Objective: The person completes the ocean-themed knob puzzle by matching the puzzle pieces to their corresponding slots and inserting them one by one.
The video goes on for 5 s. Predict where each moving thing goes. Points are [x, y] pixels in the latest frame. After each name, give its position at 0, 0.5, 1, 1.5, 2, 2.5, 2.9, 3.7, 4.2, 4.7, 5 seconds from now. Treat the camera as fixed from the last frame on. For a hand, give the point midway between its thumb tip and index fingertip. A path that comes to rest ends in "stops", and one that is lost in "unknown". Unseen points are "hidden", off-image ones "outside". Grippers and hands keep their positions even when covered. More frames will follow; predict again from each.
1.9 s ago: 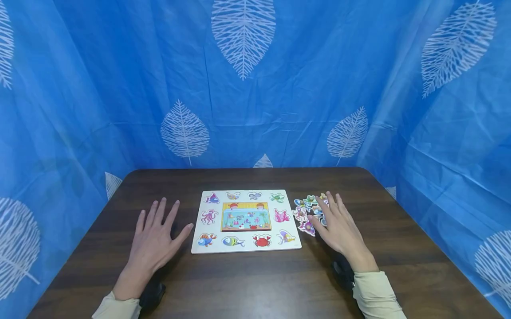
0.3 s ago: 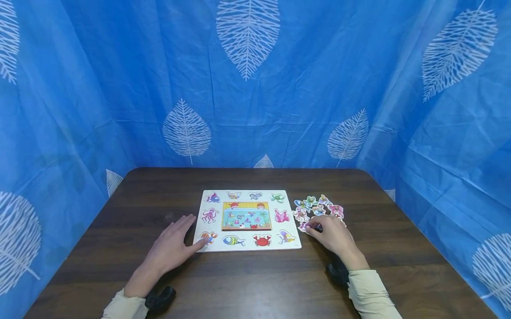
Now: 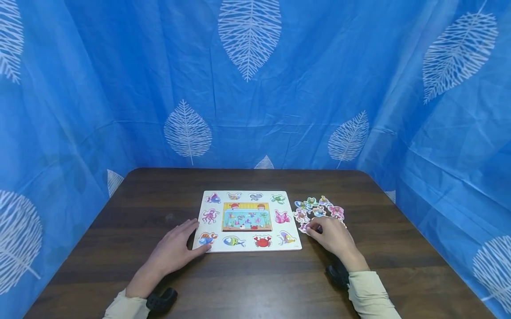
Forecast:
purple fish puzzle piece: [305, 229] [305, 228] [303, 226] [300, 223] [294, 220] [285, 218] [282, 217] [271, 210] [262, 206] [255, 202] [250, 200]
right hand: [310, 231] [310, 230] [308, 228] [304, 226] [300, 222] [290, 220] [287, 218] [274, 212] [267, 207] [257, 204] [252, 202]

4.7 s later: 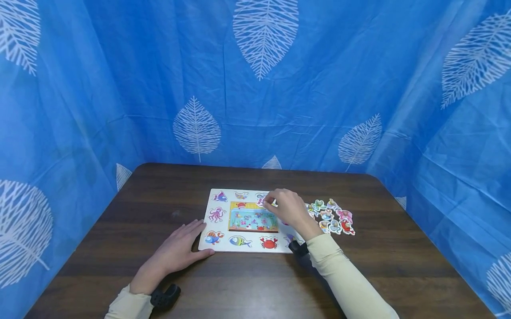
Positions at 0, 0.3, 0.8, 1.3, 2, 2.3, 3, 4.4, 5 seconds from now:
purple fish puzzle piece: [263, 203] [258, 201] [251, 198] [245, 198] [231, 199] [228, 199] [223, 196] [219, 196] [218, 196]
right hand: [265, 204] [260, 203] [254, 201] [248, 200] [234, 200] [233, 199] [228, 197] [220, 197] [220, 199]

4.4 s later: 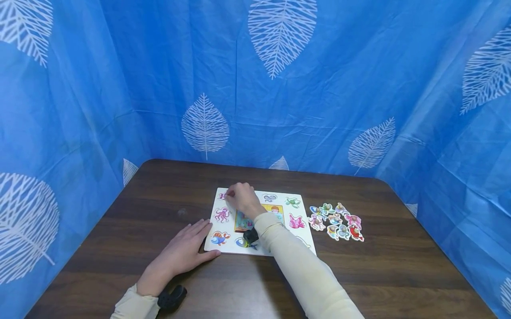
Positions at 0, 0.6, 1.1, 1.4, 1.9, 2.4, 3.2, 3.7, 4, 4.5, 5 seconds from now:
right hand: [227, 196] [226, 199] [226, 196] [226, 196] [227, 197] [230, 196] [246, 186] [261, 179] [274, 177] [285, 178] [295, 181]

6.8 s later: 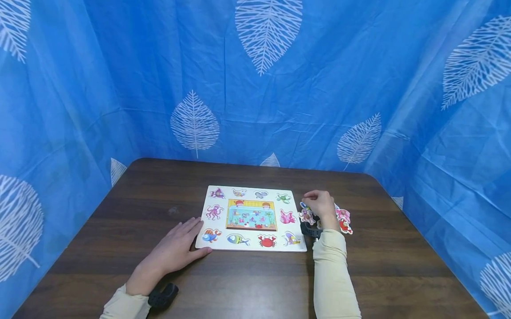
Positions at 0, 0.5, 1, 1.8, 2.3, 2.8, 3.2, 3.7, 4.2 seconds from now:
blue and yellow fish puzzle piece: [304, 206] [304, 206] [304, 206] [300, 202] [290, 200] [280, 205] [271, 208] [261, 215] [249, 225]
right hand: [307, 199] [308, 202] [307, 204] [301, 198] [290, 198] [279, 204] [271, 208] [259, 215] [247, 225]

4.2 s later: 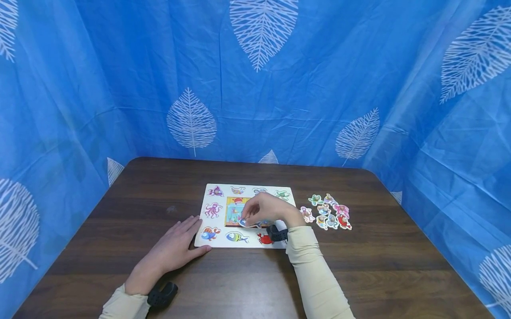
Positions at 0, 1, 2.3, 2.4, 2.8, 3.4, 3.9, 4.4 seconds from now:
blue and yellow fish puzzle piece: [248, 223] [236, 237] stops
right hand: [246, 224] [234, 237] [240, 231] [244, 228] [257, 217] [280, 205] [293, 199] [304, 196]

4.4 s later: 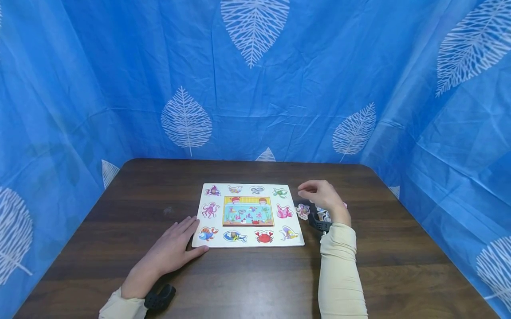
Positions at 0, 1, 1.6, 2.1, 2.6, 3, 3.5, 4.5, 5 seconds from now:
blue and orange hermit crab puzzle piece: [321, 205] [321, 205] [321, 205] [319, 207] [317, 206] [313, 203] [304, 200] [278, 197] [263, 199]
right hand: [301, 192] [320, 196] [324, 202] [323, 206] [320, 205] [314, 202] [305, 198] [278, 195] [263, 199]

